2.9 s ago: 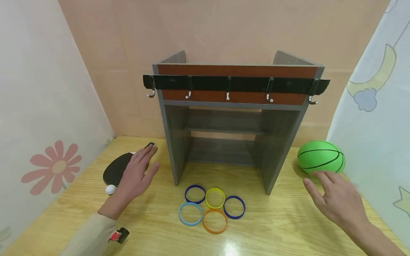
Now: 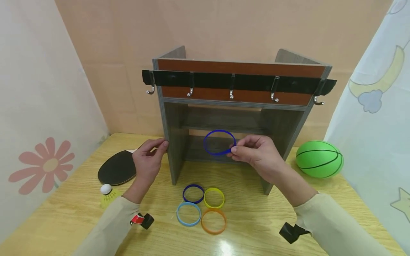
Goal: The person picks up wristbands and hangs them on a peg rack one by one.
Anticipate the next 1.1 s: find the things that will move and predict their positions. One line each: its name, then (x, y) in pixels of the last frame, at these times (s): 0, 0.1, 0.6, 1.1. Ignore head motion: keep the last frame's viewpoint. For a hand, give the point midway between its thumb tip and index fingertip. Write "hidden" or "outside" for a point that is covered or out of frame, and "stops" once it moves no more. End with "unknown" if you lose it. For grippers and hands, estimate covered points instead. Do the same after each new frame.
dark blue wristband: (220, 143) (214, 140) (179, 120) (158, 100)
right hand: (239, 152) (233, 149) (199, 128) (176, 111)

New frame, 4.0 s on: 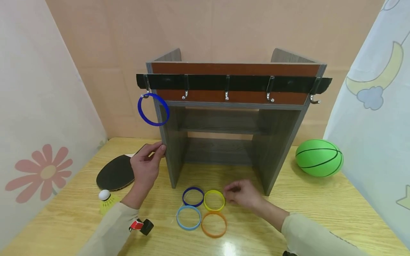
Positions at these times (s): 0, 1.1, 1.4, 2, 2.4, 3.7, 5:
yellow wristband: (215, 201) (218, 200) (222, 195) (221, 170) (210, 153) (192, 108) (188, 111)
right hand: (227, 195) (227, 197) (234, 194) (237, 181) (229, 165) (208, 122) (229, 178)

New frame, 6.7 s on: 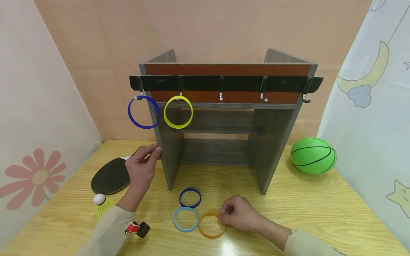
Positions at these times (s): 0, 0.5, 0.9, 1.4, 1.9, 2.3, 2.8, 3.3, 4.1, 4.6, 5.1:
orange wristband: (212, 225) (217, 226) (226, 224) (230, 208) (232, 180) (231, 160) (230, 135) (226, 110) (224, 113) (219, 113) (219, 113)
right hand: (223, 224) (229, 223) (241, 223) (247, 212) (251, 189) (251, 172) (248, 151) (241, 127) (236, 129) (228, 145) (222, 172)

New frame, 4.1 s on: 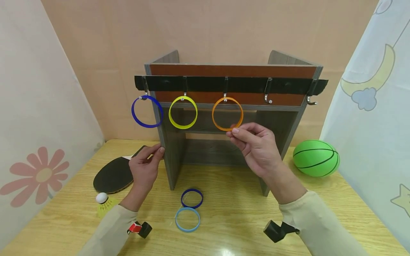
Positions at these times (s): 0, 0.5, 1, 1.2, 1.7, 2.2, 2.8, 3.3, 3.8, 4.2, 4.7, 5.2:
light blue wristband: (188, 219) (188, 219) (188, 219) (188, 219) (188, 219) (188, 219) (188, 220) (188, 223) (194, 226) (205, 225) (218, 209) (230, 179)
right hand: (239, 130) (232, 146) (224, 173) (218, 186) (209, 206) (205, 221) (200, 224) (202, 225) (208, 224) (220, 224) (236, 211) (250, 189)

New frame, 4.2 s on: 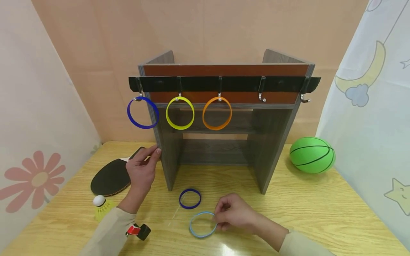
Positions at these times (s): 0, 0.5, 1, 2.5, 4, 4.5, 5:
light blue wristband: (203, 225) (216, 208) (226, 178) (260, 114) stops
right hand: (217, 223) (233, 210) (246, 187) (277, 134) (263, 138) (237, 167) (220, 188)

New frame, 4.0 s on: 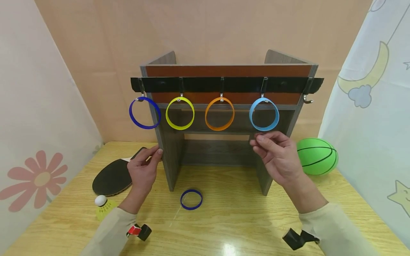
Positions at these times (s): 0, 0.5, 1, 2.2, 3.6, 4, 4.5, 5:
dark blue wristband: (192, 200) (192, 200) (192, 200) (192, 200) (192, 200) (194, 202) (197, 204) (209, 210)
right hand: (265, 139) (239, 168) (222, 189) (209, 200) (204, 202) (205, 201) (209, 204) (222, 211)

